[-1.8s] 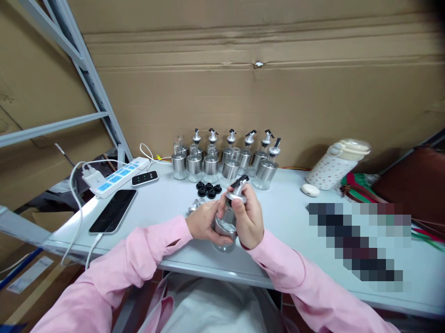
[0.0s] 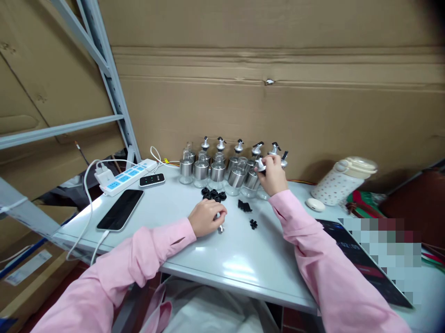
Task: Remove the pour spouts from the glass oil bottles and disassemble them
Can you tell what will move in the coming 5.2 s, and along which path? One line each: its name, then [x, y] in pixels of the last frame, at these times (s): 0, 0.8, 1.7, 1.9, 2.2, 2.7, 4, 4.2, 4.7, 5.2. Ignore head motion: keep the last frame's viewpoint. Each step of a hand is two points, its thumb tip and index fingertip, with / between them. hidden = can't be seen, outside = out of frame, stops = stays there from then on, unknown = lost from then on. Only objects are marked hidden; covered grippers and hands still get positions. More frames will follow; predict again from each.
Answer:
silver pour spout: [261, 166] [234, 193] [221, 212] [221, 216] [225, 219] [224, 227] [229, 225] [227, 224] [228, 222] [229, 222]
left hand: [224, 214]/[225, 216] [228, 211]/[224, 202] [222, 219]/[217, 215] [224, 218]/[219, 216] [229, 224]/[222, 220] [232, 236]/[222, 225] [242, 228]/[225, 227] [243, 231]/[226, 227] [237, 225]/[225, 225] [238, 225]/[226, 225]
right hand: [257, 169]/[258, 164] [229, 197]/[229, 194] [221, 210]/[222, 200] [221, 210]/[225, 200] [223, 212]/[232, 209] [226, 215]/[231, 214] [228, 216]/[239, 217] [227, 223]/[239, 216] [226, 217]/[240, 214] [229, 215]/[239, 214]

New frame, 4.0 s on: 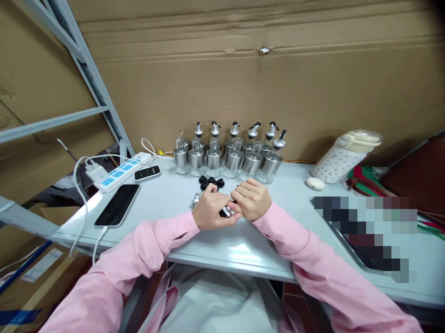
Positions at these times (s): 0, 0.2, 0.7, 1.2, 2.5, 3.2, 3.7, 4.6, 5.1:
silver pour spout: [226, 211] [224, 211] [226, 209] [227, 208] [229, 221] [229, 221] [230, 228] [219, 214] [220, 214]
left hand: [239, 213]/[223, 214] [241, 216]/[224, 213] [234, 210]/[222, 211] [236, 210]/[224, 211] [238, 227]/[225, 228] [238, 227]/[228, 232] [239, 228]/[231, 231] [232, 212]/[224, 216] [230, 212]/[223, 215]
right hand: [224, 203]/[237, 202] [224, 210]/[237, 201] [222, 204]/[237, 199] [226, 201]/[237, 200] [227, 220]/[235, 209] [227, 217]/[232, 209] unknown

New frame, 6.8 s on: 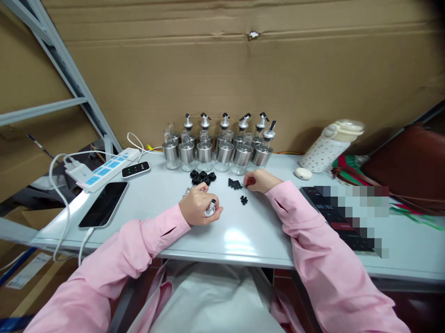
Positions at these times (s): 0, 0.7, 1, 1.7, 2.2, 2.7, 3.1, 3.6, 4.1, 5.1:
silver pour spout: [211, 209] [210, 209] [211, 209] [210, 210] [210, 210] [210, 207] [209, 203] [208, 204] [204, 196] [205, 198]
small black spout cap: [213, 201] [213, 201] [213, 200] [214, 201] [214, 202] [213, 199] [213, 194] [211, 195] [245, 178] [240, 198]
left hand: [222, 207]/[215, 210] [222, 207]/[215, 210] [222, 207]/[214, 210] [221, 207]/[214, 211] [221, 208]/[215, 211] [222, 206]/[214, 209] [222, 204]/[213, 207] [219, 206]/[210, 209] [216, 196]/[209, 197] [217, 199]/[210, 200]
right hand: [251, 187]/[245, 187] [238, 192]/[238, 187] [235, 189]/[237, 189] [229, 187]/[230, 185] [228, 184]/[228, 185] [229, 184]/[231, 184] [219, 185]/[218, 185] [212, 196]/[211, 199] [243, 180]/[245, 182] [236, 199]/[245, 200]

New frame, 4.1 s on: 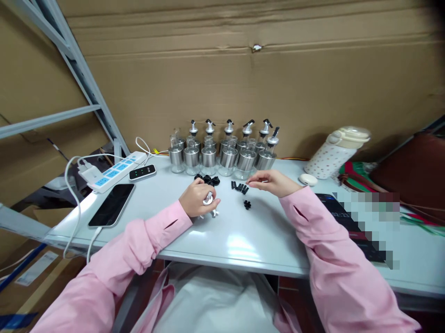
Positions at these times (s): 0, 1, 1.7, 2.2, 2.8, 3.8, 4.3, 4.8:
silver pour spout: [208, 199] [209, 201] [209, 201] [213, 197] [217, 193] [212, 180] [207, 181] [180, 174]
small black spout cap: [248, 182] [244, 203] [245, 204] hidden hidden hidden hidden hidden
black rubber spout stopper: hidden hidden hidden hidden [224, 189] [219, 181] [214, 181] [232, 169]
left hand: [220, 199]/[213, 201] [221, 202]/[214, 203] [221, 202]/[214, 203] [217, 202]/[222, 193] [225, 200]/[216, 193] [209, 174]/[203, 187] [204, 171]/[196, 187] [180, 168]/[174, 177]
right hand: [246, 185]/[248, 186] [240, 203]/[248, 204] [248, 212]/[242, 204] [218, 203]/[213, 202] [223, 184]/[225, 196] [220, 178]/[221, 195] [215, 185]/[217, 189] [232, 176]/[229, 170]

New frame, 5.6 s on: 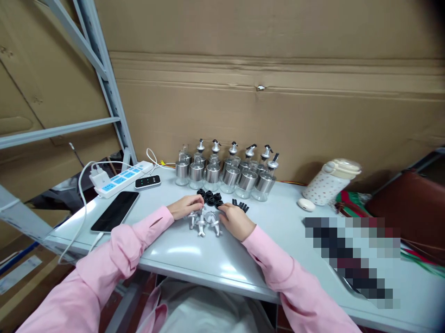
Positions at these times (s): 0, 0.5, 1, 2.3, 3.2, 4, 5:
glass oil bottle with steel sleeve: [264, 184] [264, 184] [264, 184] [263, 185] [266, 194] [263, 194] [264, 187]
silver pour spout: [273, 163] [273, 163] [273, 163] [276, 164] [288, 166] [283, 168] [281, 171]
black spout lever: [276, 156] [276, 156] [276, 156] [277, 161] [288, 166] [288, 168] [284, 175]
left hand: [203, 206]/[202, 209] [208, 210]/[207, 215] [205, 200]/[204, 206] [199, 201]/[200, 201] [205, 205]/[207, 203] [208, 206]/[210, 207] [212, 213]/[214, 213]

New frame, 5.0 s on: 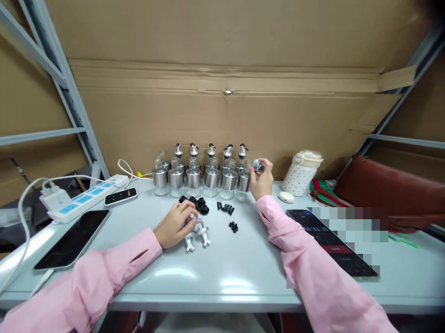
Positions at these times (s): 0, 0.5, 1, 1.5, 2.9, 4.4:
silver pour spout: [258, 166] [256, 165] [256, 166] [210, 204] [203, 220] [194, 213]
black spout lever: [261, 168] [259, 168] [261, 168] [212, 202] [207, 206] [238, 209]
left hand: [194, 219]/[198, 219] [194, 219]/[196, 221] [198, 210]/[200, 213] [211, 211]/[206, 203] [213, 228]/[201, 220] [206, 221]/[194, 216]
right hand: [252, 168]/[258, 160] [250, 169]/[256, 163] [252, 168]/[258, 163] [207, 200]/[206, 198] [209, 205]/[212, 208] [233, 204]/[233, 207]

